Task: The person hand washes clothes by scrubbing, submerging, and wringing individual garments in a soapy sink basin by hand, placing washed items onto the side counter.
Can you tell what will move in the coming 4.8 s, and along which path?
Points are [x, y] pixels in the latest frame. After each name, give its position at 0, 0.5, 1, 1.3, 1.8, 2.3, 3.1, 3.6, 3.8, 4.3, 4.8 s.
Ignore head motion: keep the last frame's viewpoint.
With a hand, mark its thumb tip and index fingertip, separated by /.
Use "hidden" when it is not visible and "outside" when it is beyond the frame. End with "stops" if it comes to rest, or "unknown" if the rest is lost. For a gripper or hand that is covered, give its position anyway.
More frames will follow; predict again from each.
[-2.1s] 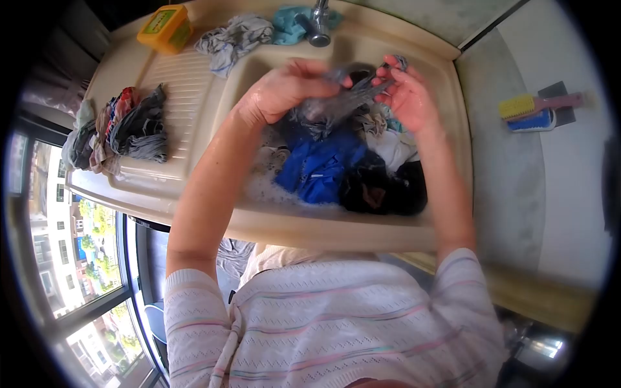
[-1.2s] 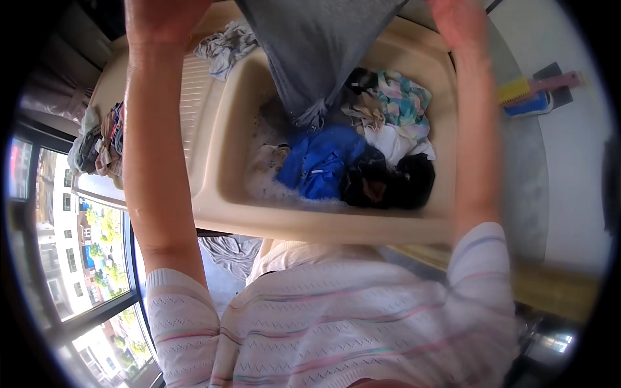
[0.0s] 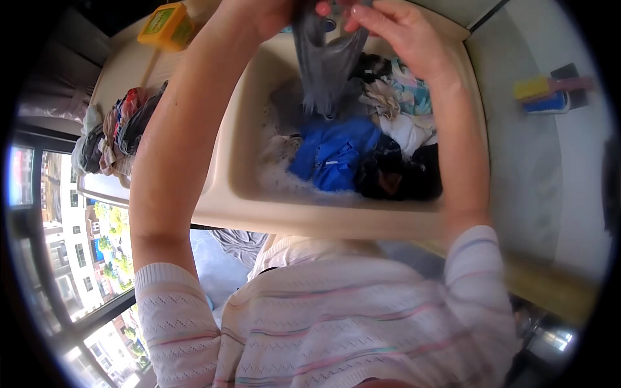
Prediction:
dark gray garment: [325, 58] [319, 72] [315, 82] [312, 88] [297, 51] [320, 98] [339, 4] [307, 93] [317, 105] [300, 101] [298, 102]

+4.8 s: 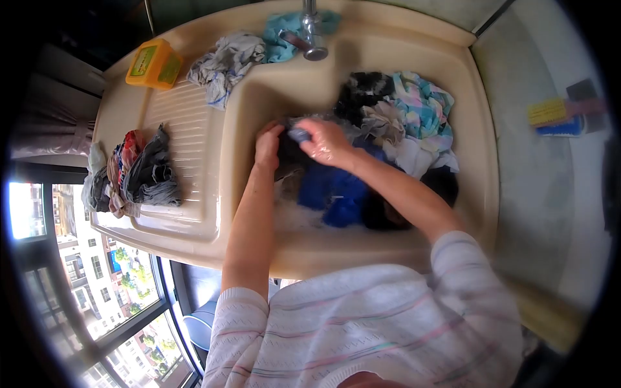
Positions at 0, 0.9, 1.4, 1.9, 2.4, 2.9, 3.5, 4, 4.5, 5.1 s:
dark gray garment: [296, 139] [322, 100] [316, 139] [294, 122] [298, 139] [297, 137] [300, 135] [319, 136] [305, 140] [302, 122]
left hand: [286, 129]/[287, 121] [289, 150]/[291, 145] [298, 142]/[298, 127] [276, 112]/[274, 106] [279, 117]/[288, 120] [277, 117]/[286, 118] [286, 134]/[287, 127] [304, 134]/[305, 125] [290, 145]/[290, 127] [284, 130]/[274, 119]
right hand: [307, 142]/[303, 132] [341, 82]/[326, 58] [331, 149]/[325, 135] [325, 147]/[315, 134] [281, 150]/[283, 148] [297, 121]/[304, 125] [278, 160]/[282, 152] [335, 148]/[330, 128] [320, 139]/[313, 126] [321, 115]/[306, 97]

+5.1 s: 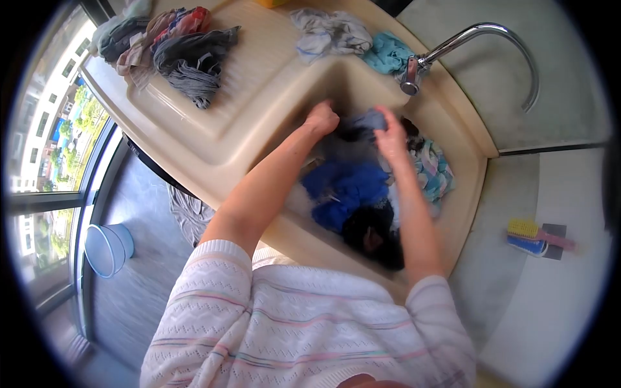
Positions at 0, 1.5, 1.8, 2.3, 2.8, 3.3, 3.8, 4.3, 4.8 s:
dark gray garment: [357, 124] [344, 131] [344, 141] [394, 106] [364, 133] [372, 151] [377, 129] [359, 139] [383, 139]
left hand: [337, 118]/[332, 104] [336, 112]/[334, 107] [326, 144]/[329, 127] [330, 124]/[330, 119] [352, 121]/[352, 141] [358, 114]/[366, 127] [375, 109]/[392, 120] [363, 167]/[351, 151] [392, 125]/[394, 143]
right hand: [378, 130]/[379, 110] [356, 137]/[361, 128] [356, 160]/[359, 151] [427, 105]/[429, 82] [372, 129]/[369, 116] [396, 154]/[393, 136] [411, 126]/[385, 102] [357, 123]/[359, 119] [420, 124]/[395, 109]

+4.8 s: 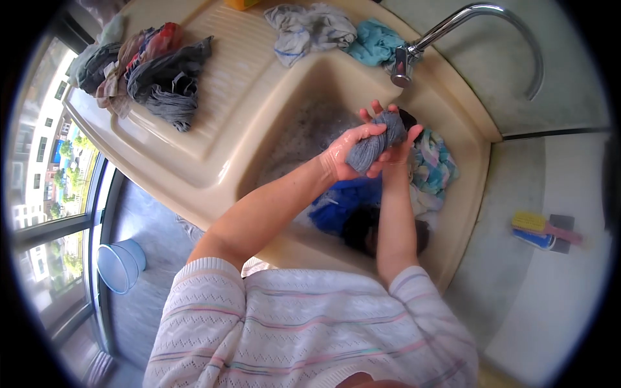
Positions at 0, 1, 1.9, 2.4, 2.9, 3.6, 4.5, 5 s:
dark gray garment: [376, 141] [383, 129] [381, 187] [360, 146] [183, 35] [175, 52] stops
light gray garment: hidden hidden [289, 171] [289, 171] [289, 171] [289, 171] [335, 145] [305, 146]
bright blue garment: [344, 202] [344, 202] [344, 202] [344, 202] [344, 202] [369, 200] [351, 207] [354, 189]
left hand: [383, 129]/[386, 147] [362, 118]/[363, 127] [380, 214]/[382, 212] [348, 105]/[344, 103] [158, 11]/[155, 2] [181, 33]/[183, 17] [345, 134]/[356, 127] [330, 122]/[327, 131]
right hand: [415, 121]/[386, 106] [401, 111]/[406, 110] [333, 165]/[329, 167] [392, 185]/[393, 185] [370, 180]/[368, 168] [398, 195]/[397, 188] [350, 154]/[352, 143] [340, 145]/[337, 147]

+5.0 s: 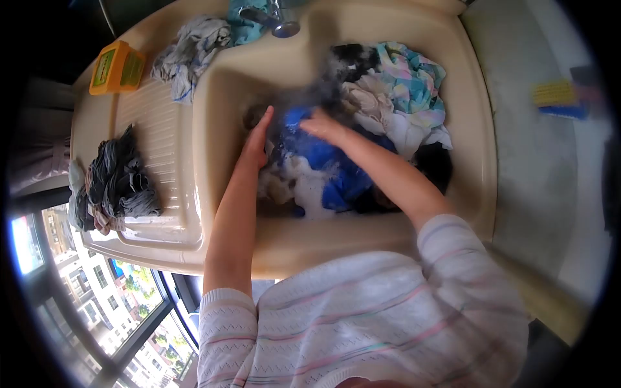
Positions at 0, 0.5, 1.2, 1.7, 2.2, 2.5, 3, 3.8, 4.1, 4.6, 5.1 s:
light gray garment: [270, 145] [281, 116] [284, 114] [308, 119] [363, 95] [320, 99] [301, 116] [308, 121] [301, 130] [306, 129] [303, 117]
bright blue garment: [330, 160] [337, 163] [328, 176] stops
left hand: [271, 111]/[281, 117] [260, 100]/[263, 97] [272, 103]/[285, 107] [284, 83]/[283, 79] outside [260, 75]/[259, 54] [283, 117]/[284, 123] [285, 105]/[298, 104] [273, 108]/[277, 110] [283, 110]/[293, 106] [269, 103]/[268, 107]
right hand: [295, 124]/[296, 127] [340, 136]/[347, 134] [287, 116]/[292, 115] [340, 112]/[349, 124] outside/[501, 13] [392, 65]/[389, 52] [327, 119]/[329, 115] [302, 99]/[306, 106] [310, 117]/[320, 117] [290, 102]/[294, 109] [319, 92]/[331, 98]

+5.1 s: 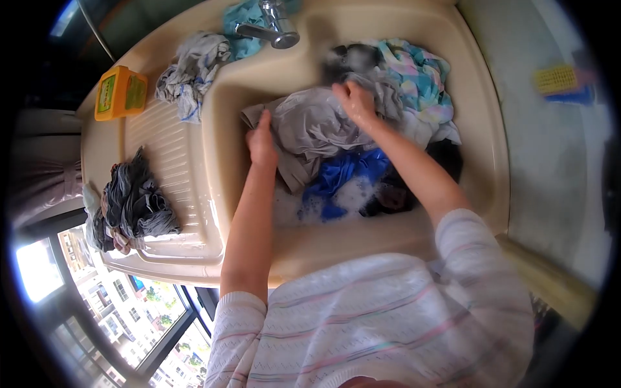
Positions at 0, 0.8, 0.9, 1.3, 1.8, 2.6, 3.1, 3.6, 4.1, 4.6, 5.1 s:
light gray garment: [312, 124] [331, 141] [333, 142] [359, 96] [369, 95] [330, 159] [328, 173] [341, 157] [334, 166] [337, 168] [352, 149]
left hand: [277, 114]/[276, 117] [325, 145]/[333, 124] [327, 139]/[330, 117] [298, 127]/[296, 117] unknown
right hand: [325, 99]/[338, 103] [333, 129]/[315, 92] [335, 133]/[331, 111] outside unknown

